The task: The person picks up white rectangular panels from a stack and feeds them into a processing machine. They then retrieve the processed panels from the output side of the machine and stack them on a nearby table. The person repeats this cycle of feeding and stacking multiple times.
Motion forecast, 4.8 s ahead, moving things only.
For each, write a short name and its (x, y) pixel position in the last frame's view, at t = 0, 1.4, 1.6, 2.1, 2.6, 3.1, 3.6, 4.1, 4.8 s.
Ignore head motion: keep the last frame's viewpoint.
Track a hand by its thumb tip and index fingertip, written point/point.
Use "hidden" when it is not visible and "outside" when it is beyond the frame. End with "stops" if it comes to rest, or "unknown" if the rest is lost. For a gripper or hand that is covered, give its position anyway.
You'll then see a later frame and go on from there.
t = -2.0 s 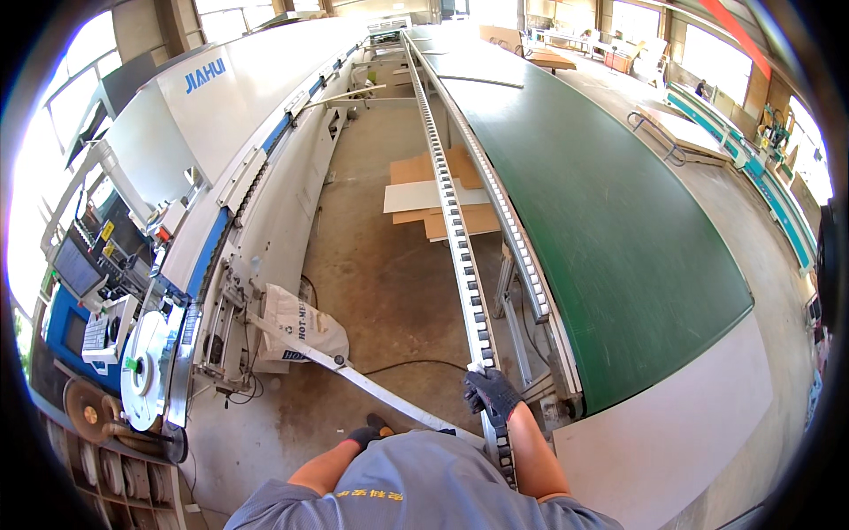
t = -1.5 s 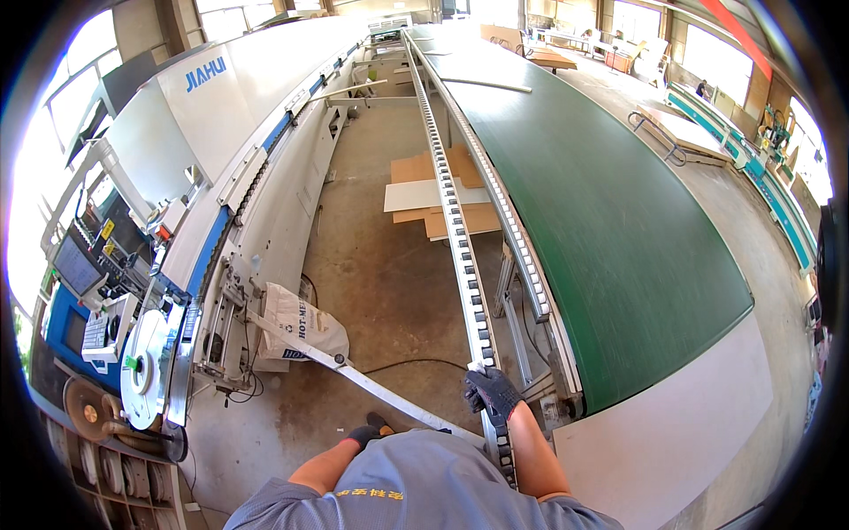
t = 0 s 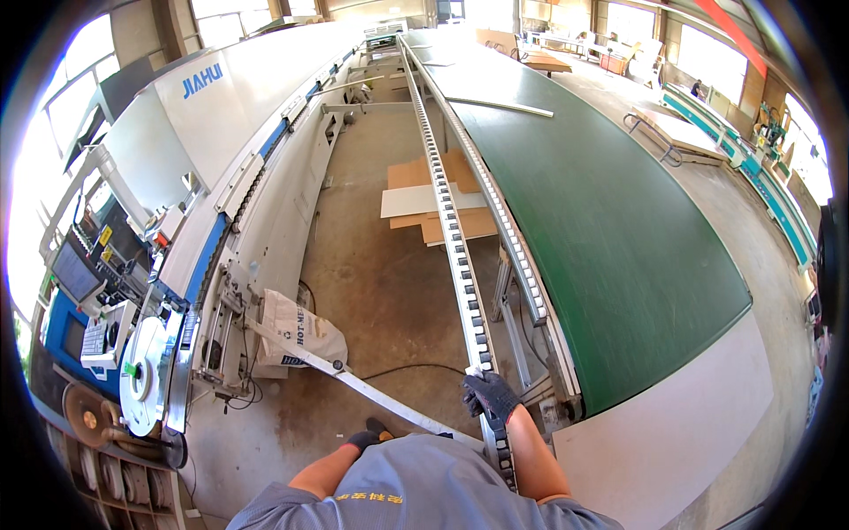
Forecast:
small metal scraper tool: hidden hidden hidden hidden hidden hidden hidden (577, 403) (590, 449)
left hand: (382, 445)/(379, 444) (383, 444)/(378, 443) (383, 443)/(379, 443) (383, 444)/(379, 443) (384, 444)/(379, 443) (382, 444)/(378, 442) (380, 442)/(376, 441) (405, 388)/(398, 375) (560, 316)/(561, 288)
right hand: (467, 378)/(467, 387) (468, 378)/(467, 387) (467, 378)/(466, 387) (467, 378)/(466, 387) (467, 378)/(466, 387) (467, 378)/(466, 387) (467, 378)/(466, 387) (587, 390)/(580, 397) (611, 434)/(601, 440)

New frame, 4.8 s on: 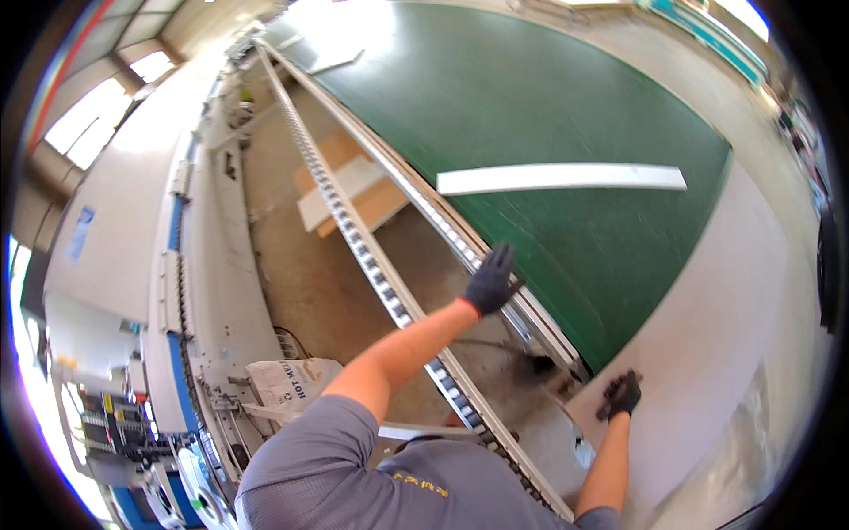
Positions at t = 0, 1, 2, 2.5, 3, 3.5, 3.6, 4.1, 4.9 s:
narrow white panel with drilled holes: (564, 176) (634, 257) (463, 422) (350, 441) (306, 457) (470, 455) (486, 451) outside hidden
small metal scraper tool: (616, 394) (618, 397) hidden hidden hidden (559, 417) (566, 411) outside hidden
left hand: (524, 280)/(514, 246) (532, 279)/(527, 242) (357, 459)/(322, 420) (296, 472)/(268, 440) (261, 462)/(265, 452) (344, 459)/(354, 442) (357, 460)/(367, 443) outside unknown
right hand: (633, 371)/(624, 380) (632, 373)/(623, 382) (603, 347)/(589, 353) (579, 348)/(553, 290) (476, 403)/(455, 409) (587, 399)/(581, 405) (597, 395)/(591, 400) outside unknown

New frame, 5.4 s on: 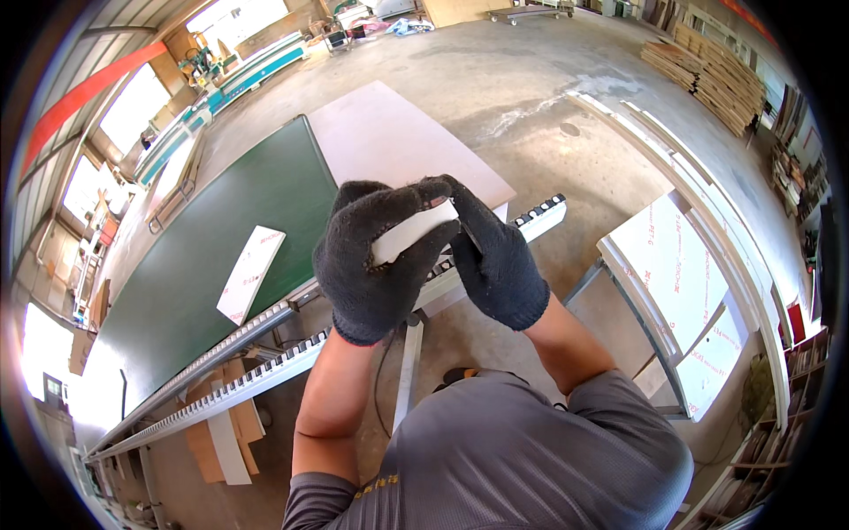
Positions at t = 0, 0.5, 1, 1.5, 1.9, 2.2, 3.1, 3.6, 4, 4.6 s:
narrow white panel with drilled holes: (415, 229) (428, 246) (396, 252) (271, 299) (162, 381) outside outside outside outside (181, 336)
small metal scraper tool: (462, 225) (478, 241) hidden hidden hidden hidden hidden hidden hidden hidden
left hand: (453, 230)/(421, 201) (468, 247)/(438, 223) (452, 341)/(451, 321) (361, 389)/(345, 369) (290, 464)/(253, 468) outside outside outside outside (389, 468)/(384, 465)
right hand: (463, 237)/(445, 179) (472, 245)/(450, 189) (453, 215)/(436, 217) (353, 226)/(343, 221) (283, 383)/(231, 357) (372, 467)/(349, 491) (386, 517)/outside (347, 527)/outside outside (376, 343)/(372, 334)

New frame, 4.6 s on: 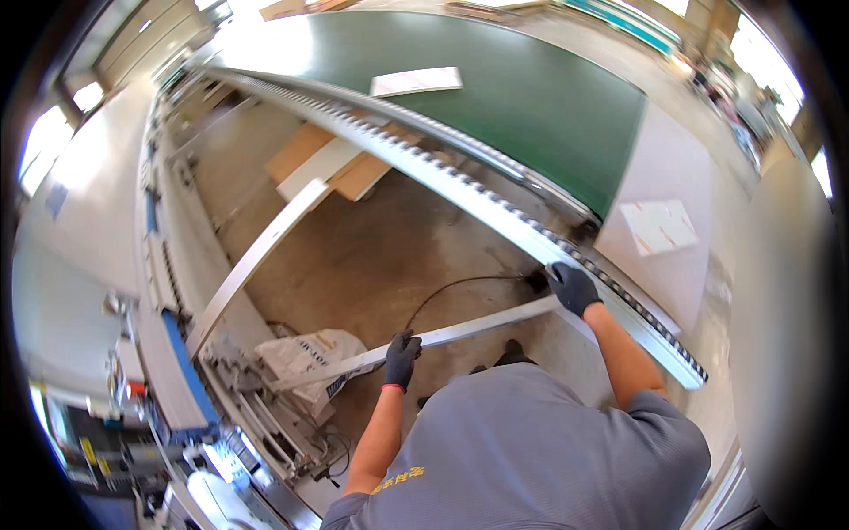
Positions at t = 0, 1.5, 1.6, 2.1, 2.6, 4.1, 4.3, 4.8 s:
small white panel with orange-printed film: (658, 227) (696, 210) (699, 209) (765, 285) (694, 504) outside outside outside
small metal scraper tool: hidden (656, 279) (656, 278) (698, 367) (591, 515) outside outside hidden
left hand: (415, 340)/(413, 332) (613, 264)/(612, 270) (618, 258)/(618, 259) (664, 273)/(669, 271) (652, 449)/(655, 452) (595, 471)/(587, 471) (599, 452)/(593, 454) (666, 291)/(664, 274)
right hand: (551, 278)/(555, 270) (654, 279)/(646, 271) (654, 274)/(648, 266) (703, 360)/(711, 350) (609, 520)/(611, 522) outside outside outside

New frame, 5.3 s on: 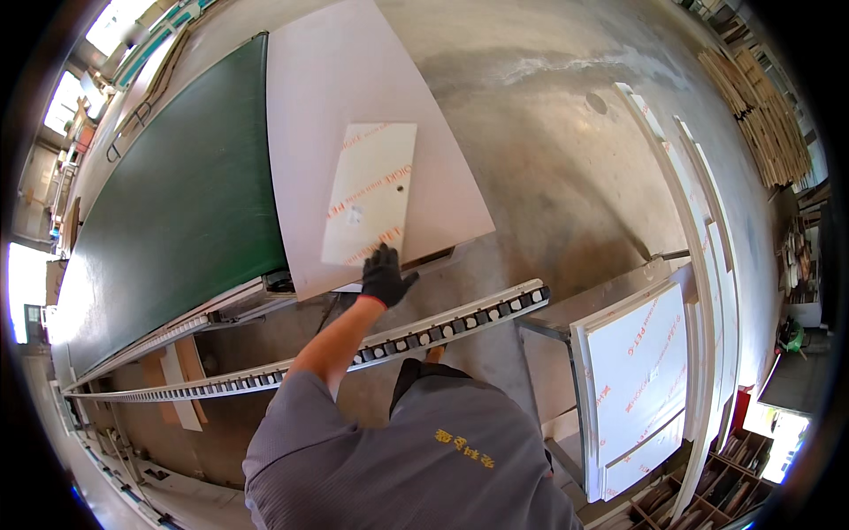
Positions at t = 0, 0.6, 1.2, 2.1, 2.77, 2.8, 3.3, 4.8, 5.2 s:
small white panel with orange-printed film: (370, 193) (397, 226) (554, 143) (645, 450) (634, 436) stops
left hand: (406, 269)/(383, 243) (368, 256)/(364, 252) (478, 173)/(478, 164) (619, 441)/(619, 427) (575, 393)/(609, 386) (575, 393)/(609, 387) (621, 390)/(643, 368) (613, 488)/(618, 505) outside
right hand: (523, 436)/(522, 438) (514, 425)/(513, 423) (591, 422)/(587, 413) (604, 477)/(610, 475) (610, 456)/(619, 455) (610, 455)/(619, 454) (606, 465)/(611, 465) (530, 526)/outside (400, 517)/outside

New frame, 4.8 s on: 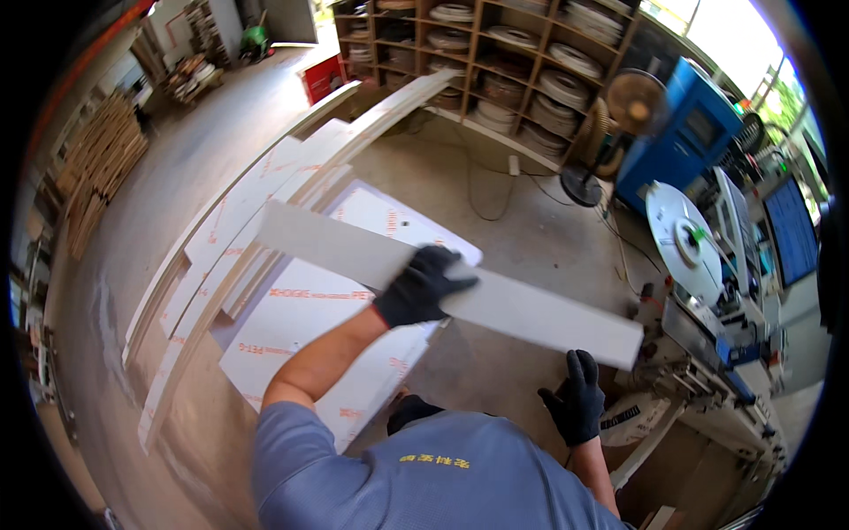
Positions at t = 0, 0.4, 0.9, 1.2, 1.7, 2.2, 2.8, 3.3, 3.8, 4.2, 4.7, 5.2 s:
long plain white panel: (451, 285) (700, 426) (701, 409) (709, 392) (720, 407) (747, 436) (745, 478) stops
left hand: (454, 311)/(475, 282) (610, 430)/(637, 432) (655, 423)/(676, 407) (678, 394)/(679, 368) (695, 406)/(693, 386) (706, 411)/(706, 400) (630, 401)/(631, 399) (577, 373)/(573, 372) (581, 412)/(581, 414) (550, 457)/(547, 456) (565, 464)/(561, 463) (562, 468)/(560, 465)
right hand: (550, 396)/(574, 360) (597, 478)/(633, 454) (614, 478)/(639, 471) (632, 476)/(653, 468) (648, 480)/(663, 473) (667, 483)/(683, 471) (607, 486)/(600, 494) (512, 487)/(493, 491) outside outside outside outside

